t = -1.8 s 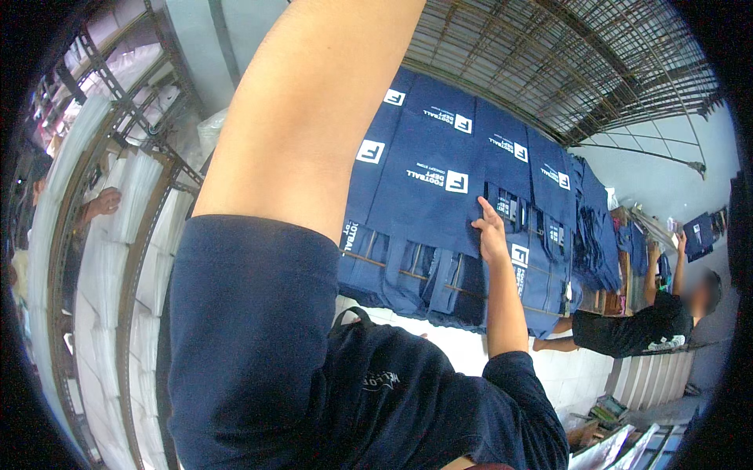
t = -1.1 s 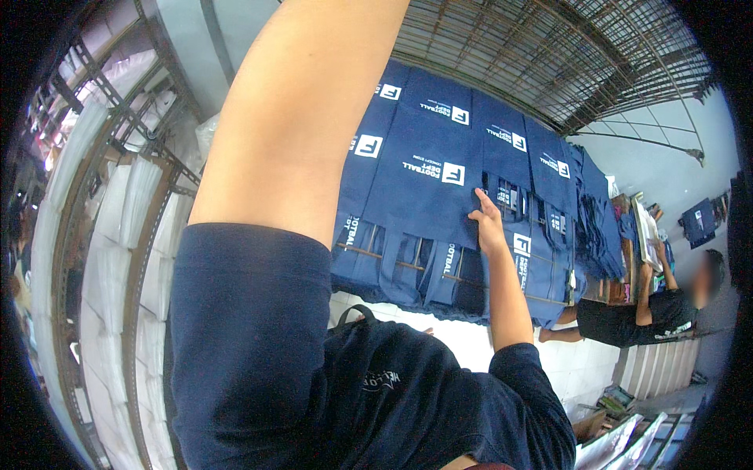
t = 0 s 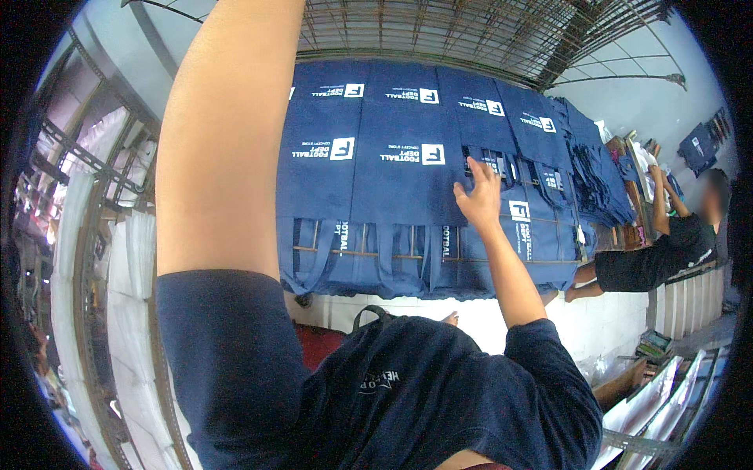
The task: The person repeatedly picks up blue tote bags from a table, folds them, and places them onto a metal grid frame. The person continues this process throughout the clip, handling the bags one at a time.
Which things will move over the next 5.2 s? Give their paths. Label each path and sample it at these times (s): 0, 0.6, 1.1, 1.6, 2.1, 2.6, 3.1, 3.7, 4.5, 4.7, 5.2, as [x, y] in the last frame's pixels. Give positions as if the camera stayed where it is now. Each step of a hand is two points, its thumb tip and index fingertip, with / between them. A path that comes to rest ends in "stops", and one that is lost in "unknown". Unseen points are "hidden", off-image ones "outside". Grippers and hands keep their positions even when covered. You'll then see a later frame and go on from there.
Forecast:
navy printed tote bag: hidden hidden hidden [626, 178] [622, 180] [639, 208] [653, 208] [528, 137] [491, 170] stops
right hand: [462, 185]/[472, 160] [567, 229]/[578, 218] [625, 239]/[620, 238] [615, 197]/[610, 210] [611, 202]/[613, 211] [653, 215]/[650, 208] [655, 211]/[647, 173] [589, 191]/[588, 155] [536, 208]/[537, 180] stops

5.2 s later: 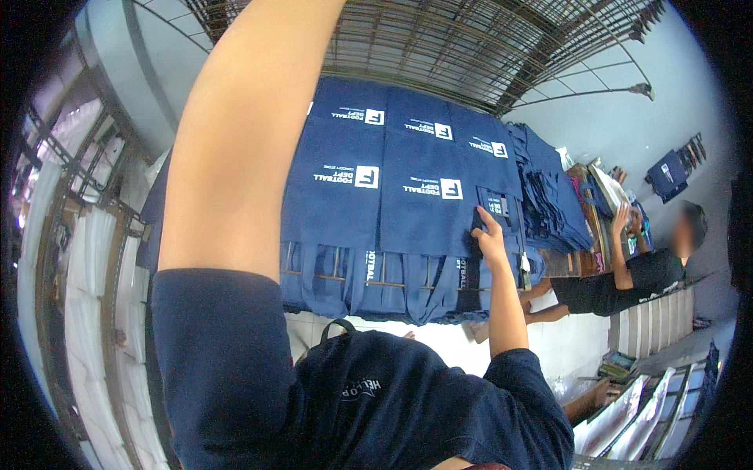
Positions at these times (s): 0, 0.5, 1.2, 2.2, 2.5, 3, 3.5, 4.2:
navy printed tote bag: hidden hidden [572, 202] [589, 247] [606, 240] [549, 186] [491, 209] [490, 207]
left hand: outside outside outside [474, 1]/outside [484, 2]/outside stops
right hand: [475, 232]/[477, 208] [471, 228]/[476, 209] [557, 251]/[559, 248] [608, 253]/[613, 239] [611, 243]/[607, 213] [601, 223]/[602, 190] [529, 242]/[526, 218] [527, 238]/[523, 216]

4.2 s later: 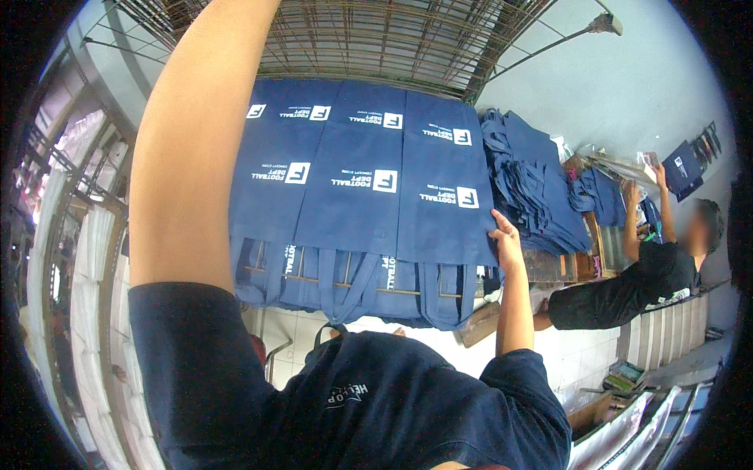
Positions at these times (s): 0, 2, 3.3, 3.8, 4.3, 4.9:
navy printed tote bag: hidden hidden [557, 187] [580, 190] [470, 176] [148, 190]
left hand: outside outside outside outside [186, 31]/outside [132, 57]/[149, 9]
right hand: [492, 236]/[491, 211] [490, 319]/[496, 313] [568, 210]/[559, 215] [587, 184]/[590, 178] unknown

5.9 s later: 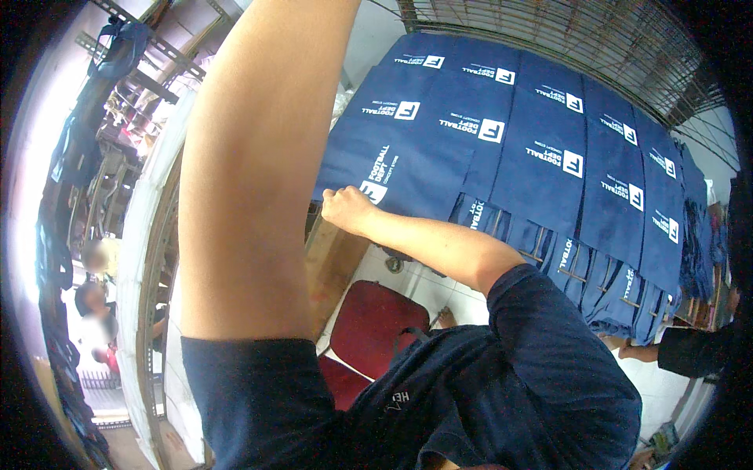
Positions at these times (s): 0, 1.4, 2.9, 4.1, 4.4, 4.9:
navy printed tote bag: hidden hidden [720, 239] hidden [715, 311] [522, 222]
right hand: [339, 212]/[340, 206] [334, 223]/[333, 204] [694, 233]/[699, 235] unknown

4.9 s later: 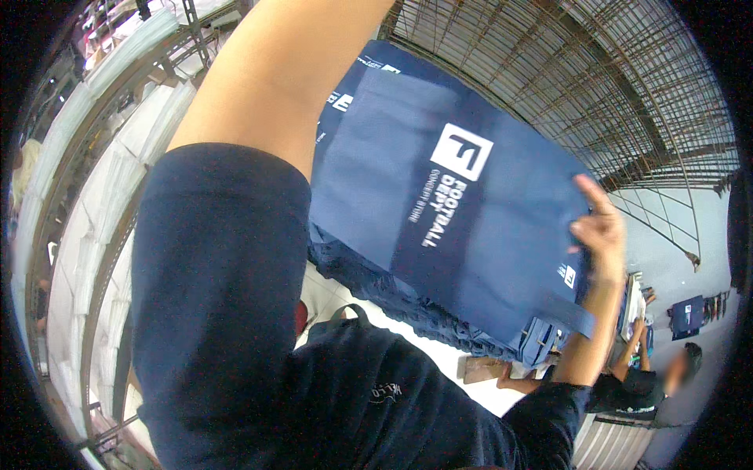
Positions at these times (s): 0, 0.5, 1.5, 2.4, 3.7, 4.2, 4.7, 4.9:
navy printed tote bag: [447, 200] [390, 206] stops
navy printed tote bag: hidden hidden hidden [621, 302] [612, 296] [638, 332] [615, 293] [542, 271]
right hand: [573, 229]/[580, 182] [468, 229]/[468, 202] [460, 222]/[462, 200] [588, 336]/[589, 336] [629, 300]/[629, 302] [667, 328]/[672, 316] [682, 342]/[694, 305] [641, 300]/[651, 263]

